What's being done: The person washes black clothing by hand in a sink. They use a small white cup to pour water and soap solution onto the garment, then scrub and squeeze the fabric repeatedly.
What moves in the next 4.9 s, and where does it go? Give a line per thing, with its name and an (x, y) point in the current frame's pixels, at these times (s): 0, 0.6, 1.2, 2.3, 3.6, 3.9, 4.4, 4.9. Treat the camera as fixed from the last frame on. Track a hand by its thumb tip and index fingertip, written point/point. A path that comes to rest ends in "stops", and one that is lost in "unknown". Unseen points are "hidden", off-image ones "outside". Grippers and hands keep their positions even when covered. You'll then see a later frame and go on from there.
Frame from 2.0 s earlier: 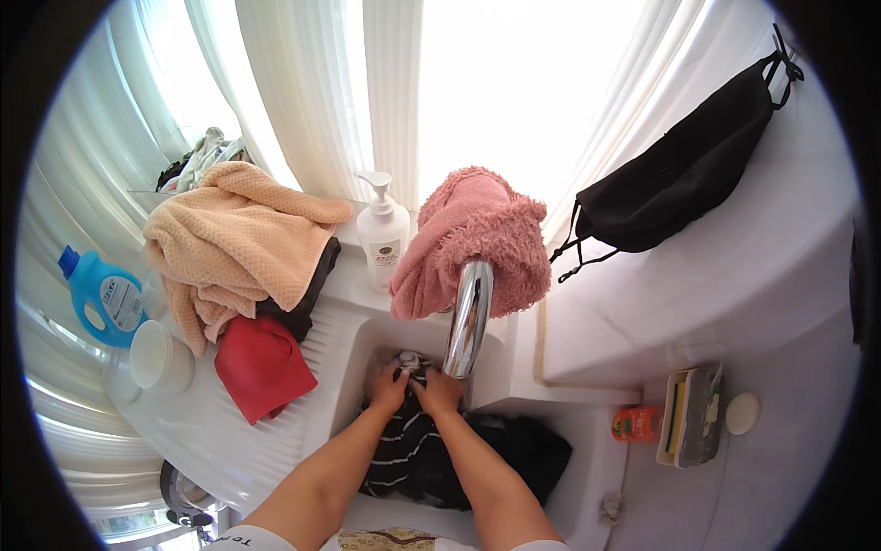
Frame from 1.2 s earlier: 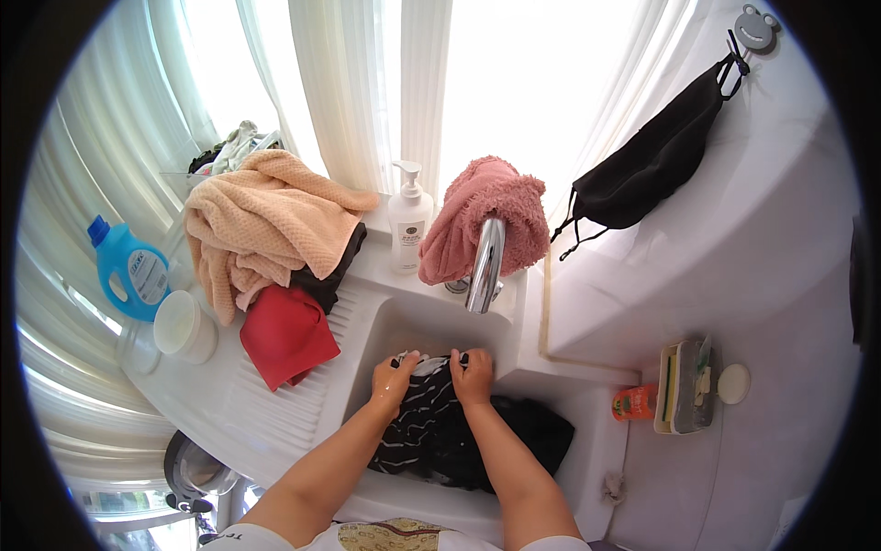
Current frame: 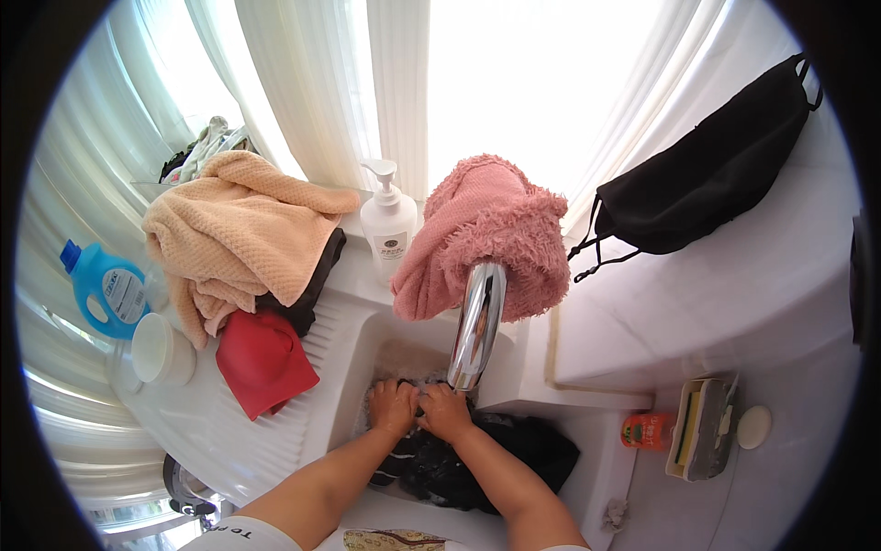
black garment with white stripes: (447, 455) (450, 455) (445, 436) (449, 446) (493, 432) stops
small white plastic cup: (162, 351) (162, 351) (162, 351) (162, 351) (169, 370) (249, 428) (424, 473) (423, 464)
left hand: (415, 392)/(407, 394) (416, 428)/(409, 403) (395, 367)/(391, 373) (364, 403)/(366, 410) (165, 385)/(159, 374) (234, 435)/(219, 408) (396, 470)/(382, 443) (400, 463)/(385, 437)
right hand: (420, 420)/(420, 395) (432, 448)/(428, 406) (429, 388)/(439, 378) (473, 398)/(483, 392) (194, 406)/(185, 392) (268, 443)/(260, 431) (409, 451)/(412, 447) (403, 452)/(406, 449)

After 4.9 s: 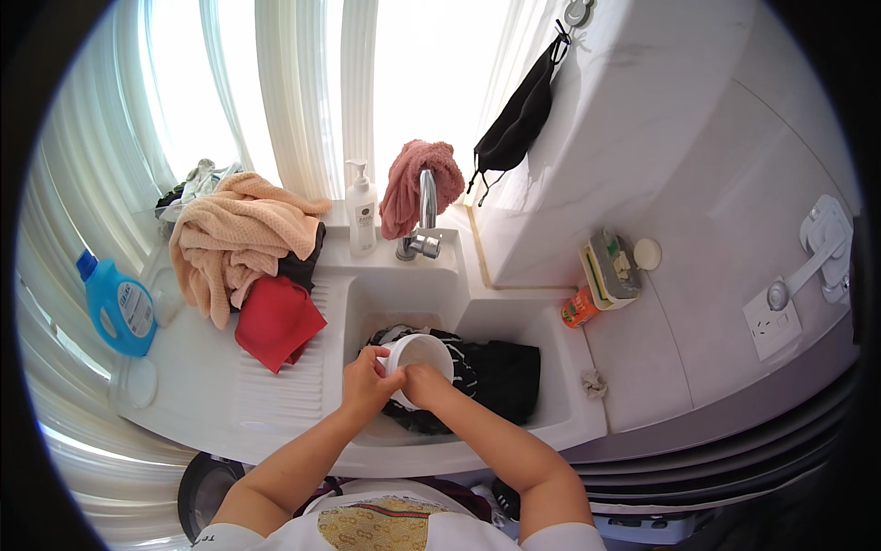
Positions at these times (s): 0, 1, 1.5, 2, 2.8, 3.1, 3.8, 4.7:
black garment with white stripes: (469, 377) (466, 387) (456, 387) (441, 371) (435, 371) (432, 375) (421, 371) (425, 390)
small white plastic cup: (418, 368) (414, 361) (403, 354) (306, 355) (191, 345) stops
left hand: (401, 371)/(384, 357) (389, 359)/(378, 353) (380, 354)/(368, 350) (269, 363)/(265, 358) (204, 373)/(207, 382) (381, 378)/(370, 360) (414, 414)/(394, 411) (392, 364)/(389, 340)
right hand: (400, 383)/(402, 383) (507, 367)/(500, 363) (478, 413)/(480, 397) (379, 395)/(382, 383) (322, 371)/(321, 356) (446, 369)/(450, 354) (400, 319)/(394, 308) (400, 361)/(403, 343)

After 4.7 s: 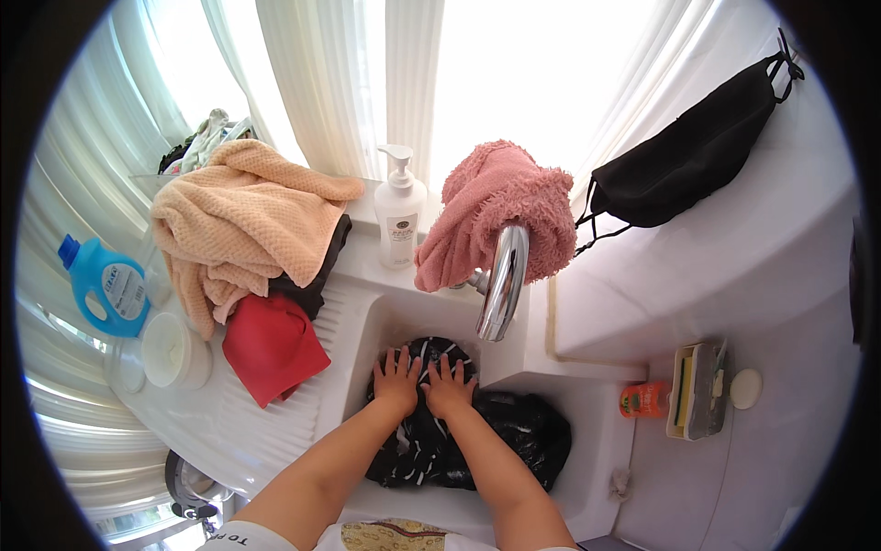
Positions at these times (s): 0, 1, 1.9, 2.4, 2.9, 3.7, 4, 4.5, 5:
black garment with white stripes: (440, 434) (463, 446) (464, 452) (455, 445) (450, 455) (446, 435) (445, 432) (463, 447) (466, 448)
left hand: (413, 386)/(415, 356) (397, 366)/(414, 377) (420, 379)/(432, 397) (402, 433)/(407, 394) (401, 399)/(410, 371) (410, 372)/(417, 348) (415, 363)/(409, 350) (411, 377)/(430, 383) (413, 378)/(427, 390)
right hand: (423, 384)/(431, 361) (411, 388)/(426, 390) (430, 386)/(441, 390) (453, 444)/(465, 425) (500, 404)/(507, 391) (432, 378)/(432, 354) (433, 374)/(449, 361) (411, 384)/(422, 381) (413, 391)/(422, 391)

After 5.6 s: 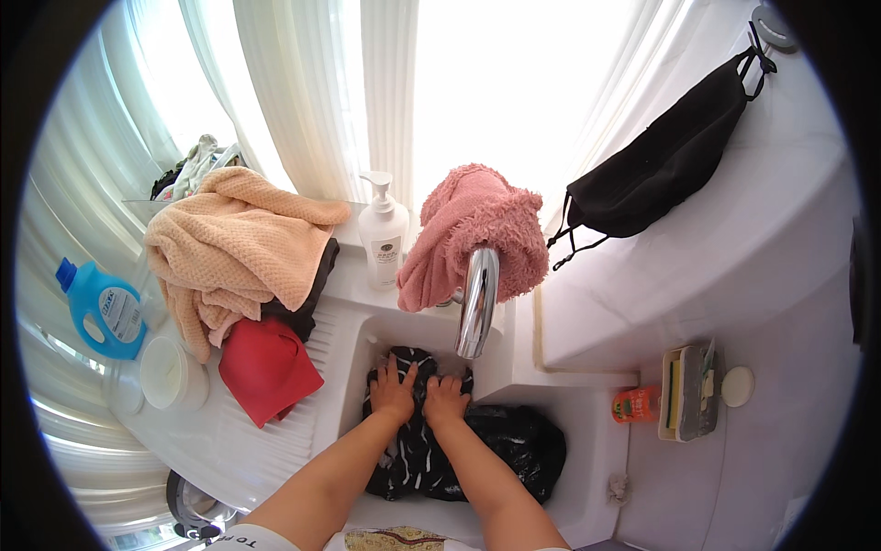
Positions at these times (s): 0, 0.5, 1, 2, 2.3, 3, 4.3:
black garment with white stripes: (435, 444) (449, 451) (452, 459) (436, 442) (433, 442) (461, 461) (461, 465)
left hand: (409, 384)/(411, 364) (389, 364)/(399, 367) (387, 400)/(403, 405) (411, 397)/(405, 365) (401, 375)/(400, 370) (385, 390)/(418, 406) (388, 423)/(402, 428)
right hand: (432, 385)/(439, 377) (399, 424)/(404, 409) (369, 436)/(383, 432) (424, 397)/(428, 372) (425, 395)/(437, 375) (403, 427)/(414, 401) (395, 422)/(404, 421)

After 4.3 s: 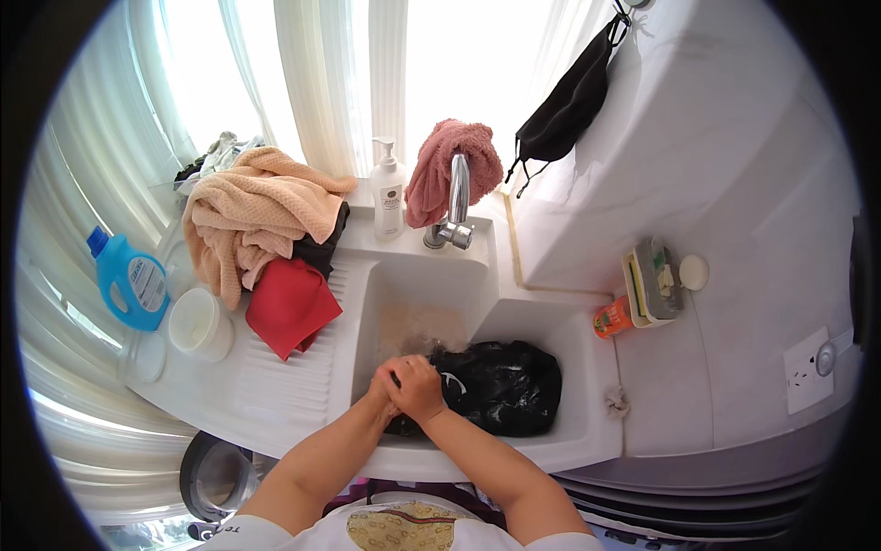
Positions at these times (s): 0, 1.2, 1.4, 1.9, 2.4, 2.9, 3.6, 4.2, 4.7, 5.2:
black garment with white stripes: (467, 391) (444, 395) (444, 389) (454, 389) (467, 388) (440, 382) (445, 391) (461, 381) stops
left hand: (398, 361)/(410, 364) (413, 356)/(409, 337) (419, 341)/(405, 323) (394, 329)/(412, 339) (407, 337)/(423, 341) (398, 302)/(391, 315) (421, 334)/(407, 316) (396, 325)/(407, 332) (393, 339)/(412, 349) (403, 324)/(416, 332)
right hand: (404, 351)/(412, 351) (428, 353)/(429, 338) (428, 351)/(433, 331) (409, 365)/(388, 352) (398, 369)/(408, 344) (421, 310)/(425, 304) (426, 345)/(432, 319) (390, 362)/(401, 350) (400, 350)/(413, 347) (411, 331)/(422, 329)

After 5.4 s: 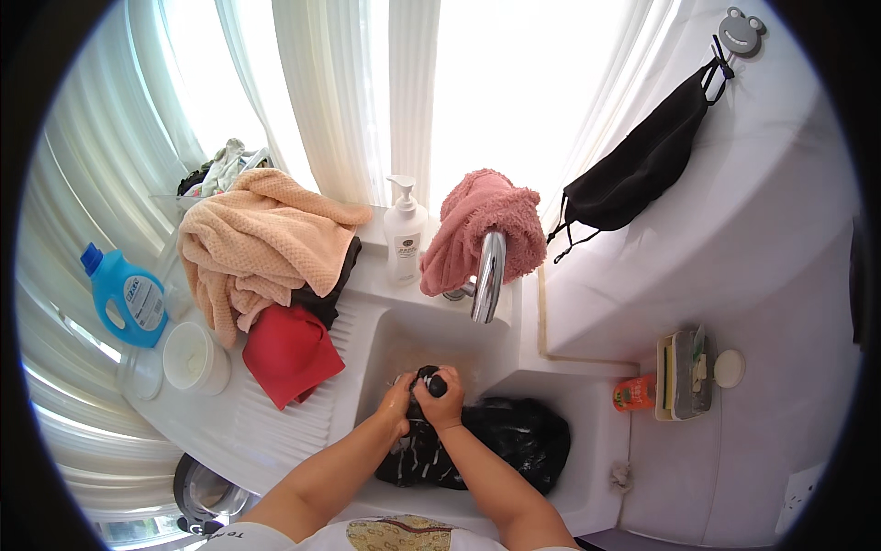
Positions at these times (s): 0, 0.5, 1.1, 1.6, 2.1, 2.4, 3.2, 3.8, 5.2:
black garment with white stripes: (464, 442) (445, 442) (456, 445) (468, 446) (468, 443) (453, 441) (446, 440) (465, 443) (448, 445)
left hand: (410, 369)/(422, 379) (421, 382)/(415, 363) (408, 362)/(416, 370) (415, 378)/(431, 393) (409, 377)/(423, 383) (412, 366)/(420, 377) (415, 377)/(404, 370) (393, 380)/(417, 392) (424, 374)/(421, 355)
right hand: (414, 386)/(427, 382) (445, 381)/(448, 366) (409, 406)/(422, 398) (409, 403)/(421, 408) (415, 391)/(423, 396) (437, 371)/(444, 375) (429, 392)/(440, 372) (405, 404)/(417, 396) (438, 374)/(443, 361)

